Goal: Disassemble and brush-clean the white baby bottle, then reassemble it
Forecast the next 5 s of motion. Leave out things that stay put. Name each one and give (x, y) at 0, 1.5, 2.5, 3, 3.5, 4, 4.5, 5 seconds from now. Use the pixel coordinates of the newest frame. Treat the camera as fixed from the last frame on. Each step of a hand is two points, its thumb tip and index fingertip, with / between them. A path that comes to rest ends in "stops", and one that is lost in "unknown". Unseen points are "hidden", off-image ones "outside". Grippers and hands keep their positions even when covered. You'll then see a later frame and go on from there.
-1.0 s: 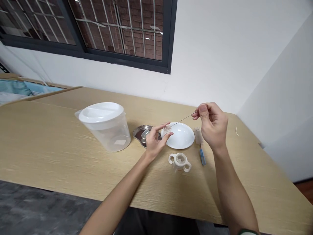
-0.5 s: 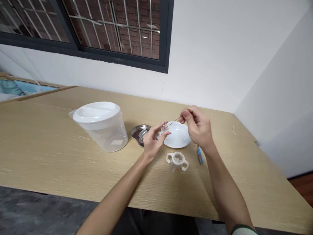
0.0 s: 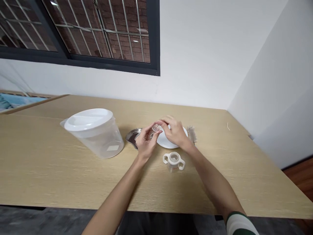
clear straw insert: (156, 128) (157, 129) (152, 129) (152, 129) (152, 129) (156, 130) (159, 130) (140, 128)
thin wire straw brush: hidden hidden (158, 122) (162, 122) (162, 121) (162, 122) (163, 123) (192, 110)
left hand: (159, 133)/(154, 125) (162, 135)/(156, 127) (157, 133)/(150, 125) (158, 133)/(152, 126) (157, 133)/(151, 127) (159, 135)/(153, 127) (162, 135)/(158, 127) (146, 124)/(143, 121)
right hand: (159, 122)/(157, 127) (159, 122)/(159, 128) (188, 104)/(187, 109) (186, 106)/(184, 111) (180, 111)/(176, 116) (158, 125)/(155, 129) (176, 111)/(174, 116) (225, 94)/(223, 100)

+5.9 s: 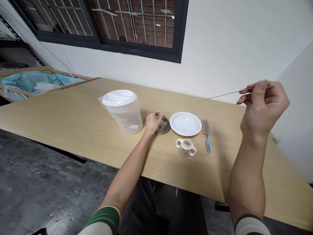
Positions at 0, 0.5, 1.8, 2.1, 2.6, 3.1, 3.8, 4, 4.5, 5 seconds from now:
clear straw insert: (160, 118) hidden (167, 119) stops
thin wire straw brush: (220, 96) (203, 108) (191, 125) stops
baby bottle with white handles: (186, 147) (186, 147) (189, 145) (189, 141) (182, 190) outside outside outside outside outside
blue-handled bottle brush: (207, 136) (207, 136) (228, 139) (280, 179) (279, 220) outside outside outside outside outside
left hand: (164, 114)/(161, 115) (163, 114)/(159, 111) (187, 156)/(190, 142) (189, 152)/(190, 139) (177, 214)/(189, 168) outside outside outside outside outside
right hand: (260, 80)/(251, 90) (215, 98)/(214, 103) (234, 153)/(235, 155) (301, 227)/(284, 209) outside outside unknown

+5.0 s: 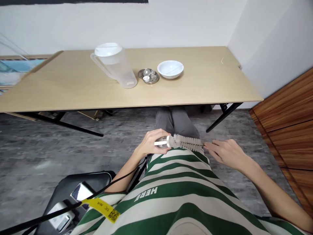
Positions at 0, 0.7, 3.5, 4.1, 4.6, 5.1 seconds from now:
baby bottle with white handles: (162, 142) (163, 141) (168, 87) stops
blue-handled bottle brush: (196, 144) (192, 143) hidden (173, 74) (177, 50) (200, 43)
left hand: (168, 147)/(171, 137) (169, 146)/(172, 137) (172, 85)/(170, 81) stops
right hand: (208, 147)/(206, 145) (203, 146)/(208, 151) unknown

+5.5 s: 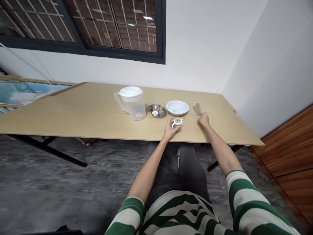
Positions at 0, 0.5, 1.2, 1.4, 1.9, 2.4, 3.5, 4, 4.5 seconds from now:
baby bottle with white handles: (177, 123) (175, 124) (167, 97) (170, 101) (170, 96) (167, 90) (177, 118) stops
blue-handled bottle brush: (200, 111) (193, 114) stops
left hand: (181, 127)/(174, 118) (180, 126)/(173, 118) (173, 100)/(172, 93) (172, 104)/(175, 102) (171, 99)/(175, 96) (175, 95)/(173, 87) (179, 119)/(176, 109) (161, 94)/(161, 100) (163, 108)/(162, 107)
right hand: (200, 118)/(201, 115) (199, 108)/(200, 108) (206, 110)/(206, 110) (205, 111)/(205, 110) (206, 109)/(204, 110) (206, 108)/(203, 110) (205, 109)/(203, 111) (206, 110)/(207, 113) (206, 108)/(206, 111)

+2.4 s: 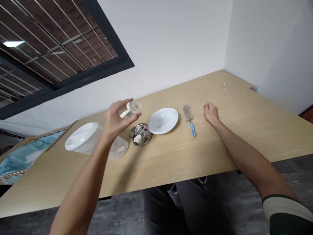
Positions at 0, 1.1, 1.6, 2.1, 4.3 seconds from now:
clear straw insert: (145, 127) (145, 127) (145, 127) hidden (145, 121)
baby bottle with white handles: (129, 110) (165, 140) stops
left hand: (143, 115)/(136, 102) (165, 146)/(159, 130) (132, 115)/(136, 121) (146, 127)/(146, 126) (142, 124)/(144, 123)
right hand: (207, 104)/(204, 107) (206, 106)/(204, 110) (207, 107)/(210, 112) (207, 103)/(208, 109) (203, 104)/(205, 111)

